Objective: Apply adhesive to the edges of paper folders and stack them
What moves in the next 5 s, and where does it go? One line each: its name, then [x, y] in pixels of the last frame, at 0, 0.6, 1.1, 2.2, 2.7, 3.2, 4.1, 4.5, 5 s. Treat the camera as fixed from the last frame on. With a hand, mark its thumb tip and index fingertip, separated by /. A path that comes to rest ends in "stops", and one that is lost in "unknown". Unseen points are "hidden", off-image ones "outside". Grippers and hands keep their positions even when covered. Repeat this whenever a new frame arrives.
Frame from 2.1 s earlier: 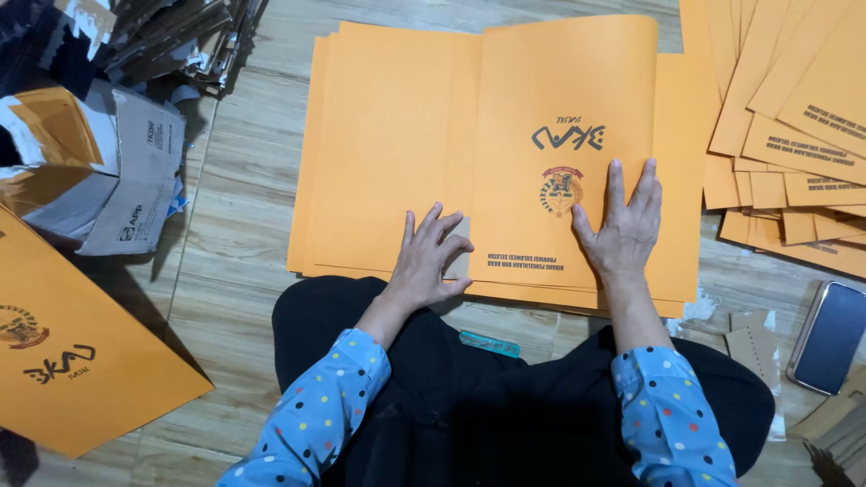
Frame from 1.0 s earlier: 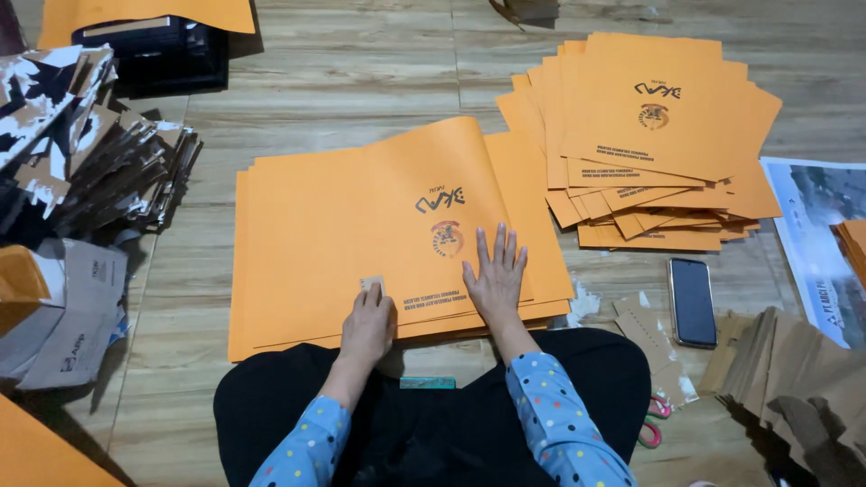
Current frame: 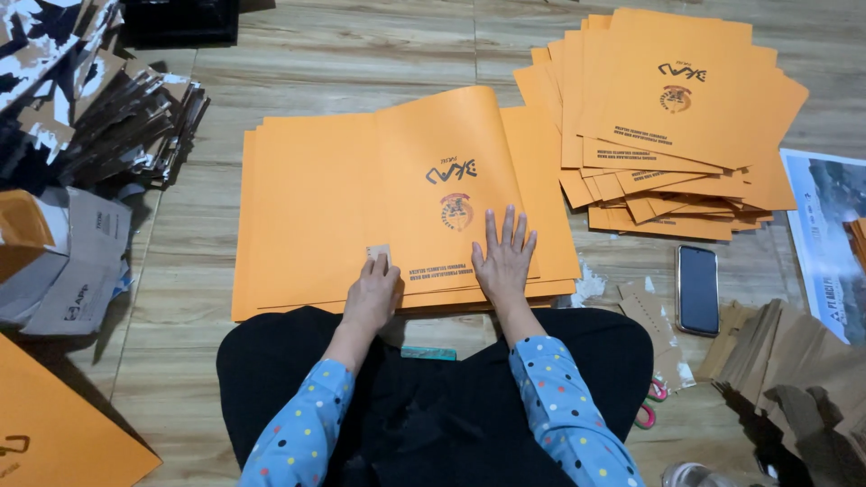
left hand: [397, 296]/[391, 279] [398, 297]/[391, 279] [397, 298]/[392, 280] [396, 299]/[390, 283] [398, 299]/[391, 281] [411, 296]/[395, 282] [428, 276]/[437, 261] [425, 282]/[437, 257] [423, 281]/[437, 259]

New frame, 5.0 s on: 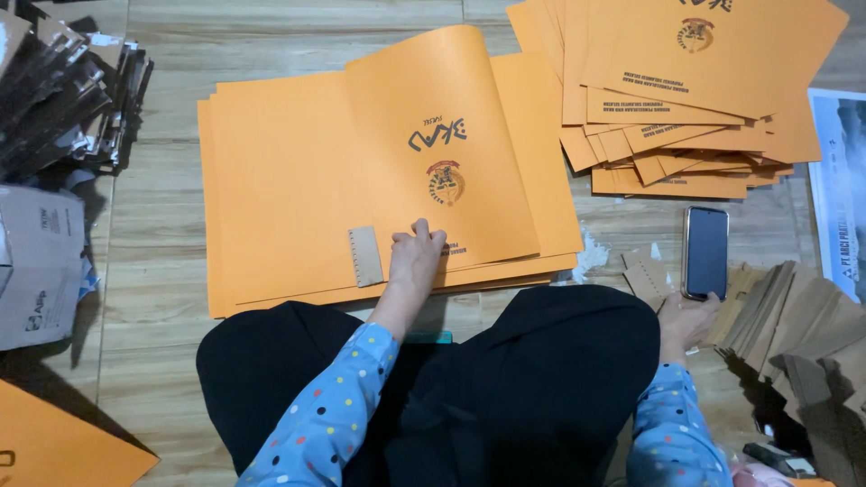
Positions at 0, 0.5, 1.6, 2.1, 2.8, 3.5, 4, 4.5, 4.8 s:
right hand: [681, 295]/[712, 295] [679, 296]/[722, 293] [676, 283]/[728, 268] [674, 267]/[736, 243] [677, 262]/[736, 226] [679, 247]/[728, 217] [680, 246]/[728, 212] [674, 274]/[749, 260] [679, 290]/[742, 299]

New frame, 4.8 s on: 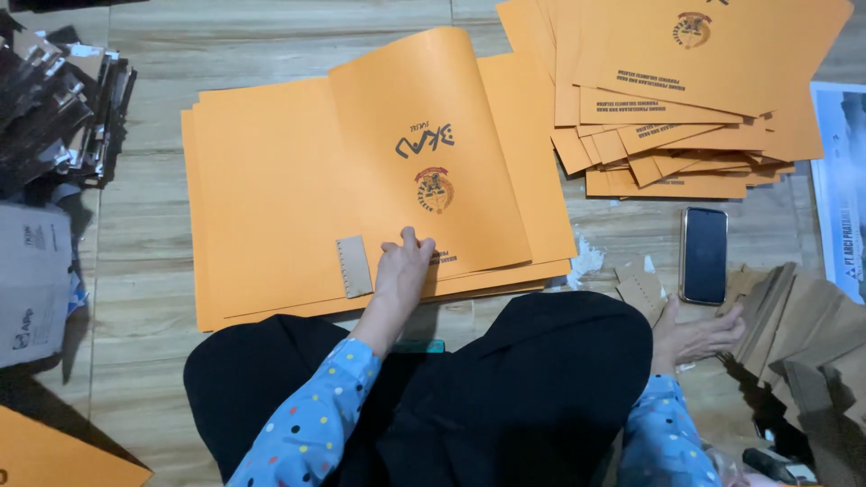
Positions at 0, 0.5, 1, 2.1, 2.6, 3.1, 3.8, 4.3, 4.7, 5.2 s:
right hand: [675, 296]/[739, 305] [678, 298]/[712, 292] [678, 298]/[708, 289] [439, 238]/[450, 186] [437, 244]/[440, 190] [433, 246]/[430, 196] [437, 255]/[410, 212] [425, 248]/[402, 214] [426, 245]/[420, 208] [423, 249]/[417, 210]

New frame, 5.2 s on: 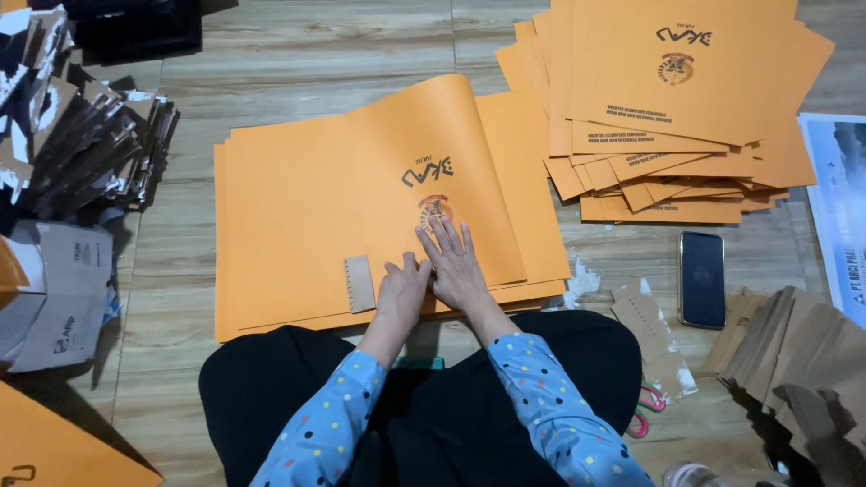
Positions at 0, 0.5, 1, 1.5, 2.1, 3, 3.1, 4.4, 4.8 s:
right hand: [423, 267]/[417, 230] [425, 272]/[421, 229] [423, 269]/[421, 230] [424, 267]/[421, 229] [422, 265]/[422, 229] [632, 217]/[711, 182] [659, 252]/[735, 227] [673, 275]/[748, 248] [672, 276]/[749, 250]

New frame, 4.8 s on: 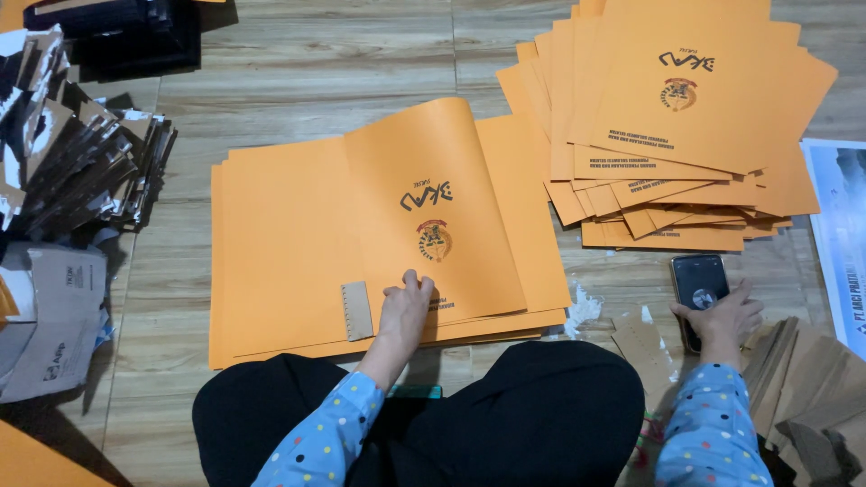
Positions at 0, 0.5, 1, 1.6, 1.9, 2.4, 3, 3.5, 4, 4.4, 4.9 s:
left hand: [407, 314]/[421, 285] [405, 314]/[419, 288] [405, 316]/[420, 285] [405, 316]/[419, 286] [404, 312]/[419, 286] [405, 311]/[419, 286] [406, 312]/[420, 288] [407, 310]/[420, 287] [407, 312]/[421, 284] [409, 310]/[420, 247] [385, 271]/[403, 231]

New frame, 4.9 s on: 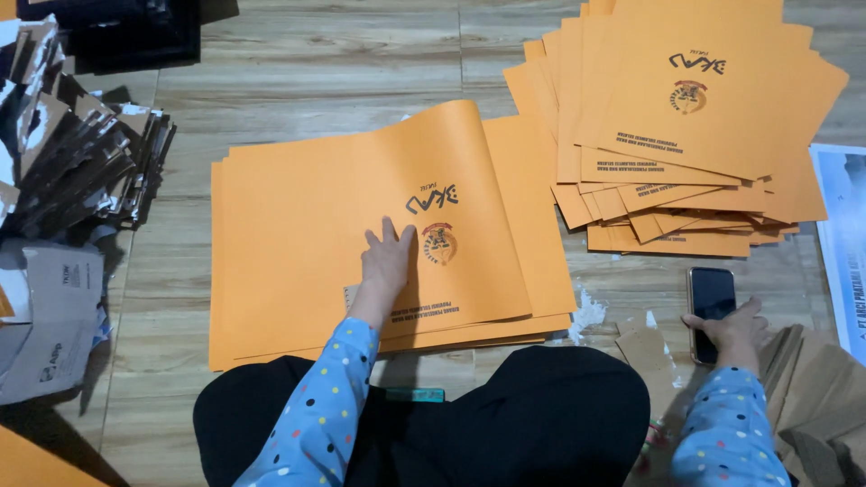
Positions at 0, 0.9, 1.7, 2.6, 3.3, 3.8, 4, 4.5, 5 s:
left hand: [388, 273]/[407, 232] [399, 276]/[410, 231] [415, 286]/[416, 281] [435, 330]/[422, 292] stops
right hand: [687, 319]/[758, 299] [415, 273]/[419, 231] [428, 287]/[424, 250] [675, 295]/[753, 285] [688, 324]/[765, 296] stops

